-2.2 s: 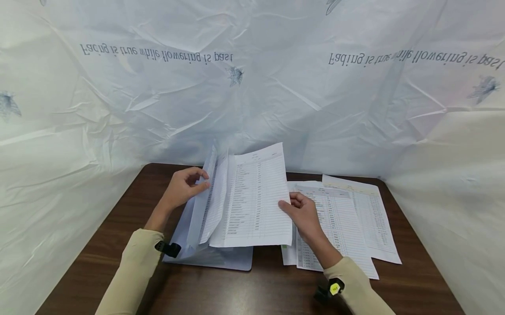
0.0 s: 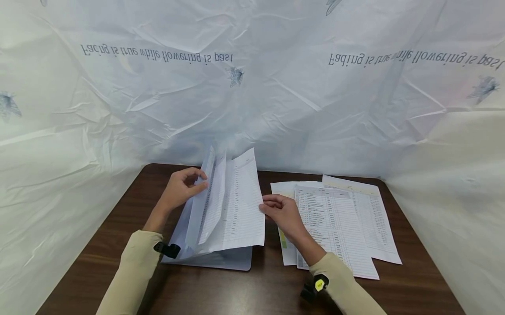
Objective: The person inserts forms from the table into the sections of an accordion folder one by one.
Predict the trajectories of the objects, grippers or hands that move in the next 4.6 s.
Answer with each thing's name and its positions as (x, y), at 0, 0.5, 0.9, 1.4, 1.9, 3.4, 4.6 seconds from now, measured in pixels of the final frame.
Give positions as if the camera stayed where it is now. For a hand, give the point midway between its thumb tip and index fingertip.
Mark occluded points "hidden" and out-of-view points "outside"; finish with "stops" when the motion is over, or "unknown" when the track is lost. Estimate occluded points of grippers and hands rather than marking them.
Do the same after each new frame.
white printed form: (238, 201) (235, 203) (231, 204) (227, 205) stops
right hand: (262, 204) (252, 205) (245, 207) (236, 209) (230, 212) (310, 207) (362, 229)

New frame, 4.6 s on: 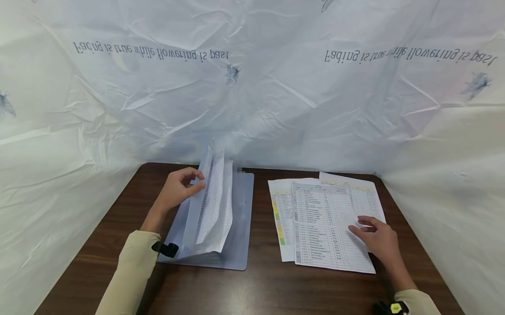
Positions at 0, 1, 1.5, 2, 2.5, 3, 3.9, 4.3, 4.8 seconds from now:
white form with gray margin: (329, 225) (329, 225) (330, 225) (330, 226) (331, 226) (327, 224) (325, 219) (324, 214) (318, 208)
right hand: (359, 225) (358, 231) (358, 232) (359, 232) (362, 232) (361, 230) (359, 225) (358, 222) (351, 217)

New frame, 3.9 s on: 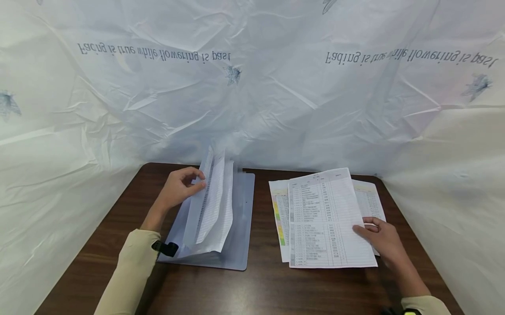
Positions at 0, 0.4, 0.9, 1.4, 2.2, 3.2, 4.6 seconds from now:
white form with gray margin: (326, 220) (325, 215) (319, 209) (305, 204) (285, 202) (270, 206) (260, 203)
right hand: (360, 226) (359, 223) (352, 218) (337, 213) (317, 211) (302, 213) (291, 210)

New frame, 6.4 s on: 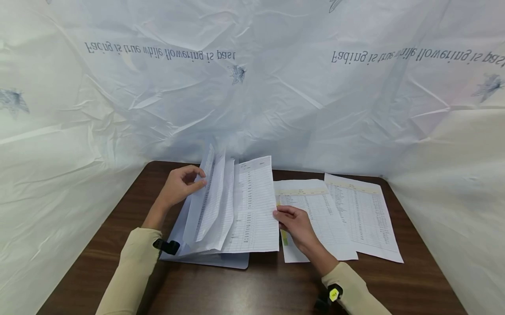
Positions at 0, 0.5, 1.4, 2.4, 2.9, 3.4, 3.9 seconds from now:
white form with gray margin: (247, 206) (244, 205) (240, 205) (236, 206) stops
right hand: (275, 213) (268, 216) (253, 213) (240, 212) (236, 213) (243, 210) (271, 199)

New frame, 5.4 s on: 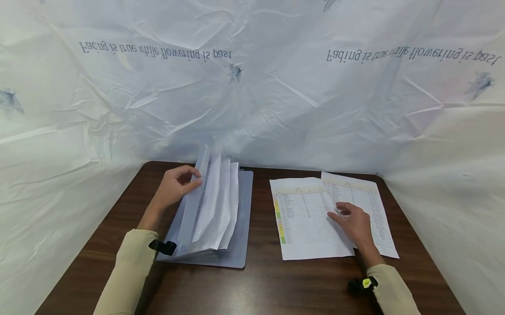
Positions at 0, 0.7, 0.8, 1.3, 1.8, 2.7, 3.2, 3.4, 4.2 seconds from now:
form with yellow and green highlights: (309, 217) (309, 217) (309, 217) (308, 217) (310, 216) (310, 212) (311, 207) (306, 205) (285, 208)
right hand: (337, 211) (336, 214) (337, 214) (338, 214) (341, 214) (342, 211) (340, 210) (336, 210) (316, 213)

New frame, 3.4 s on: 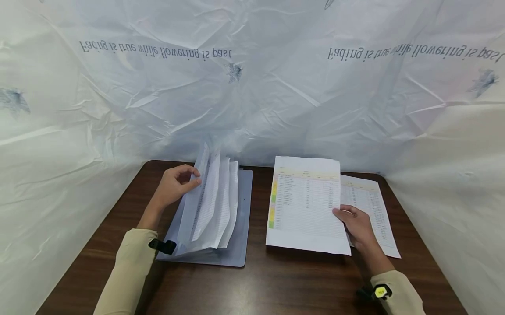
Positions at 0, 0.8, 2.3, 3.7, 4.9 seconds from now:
form with yellow and green highlights: (307, 205) (286, 208) (277, 211) (260, 210) (250, 209)
right hand: (338, 209) (317, 213) (309, 216) (290, 213) (277, 212)

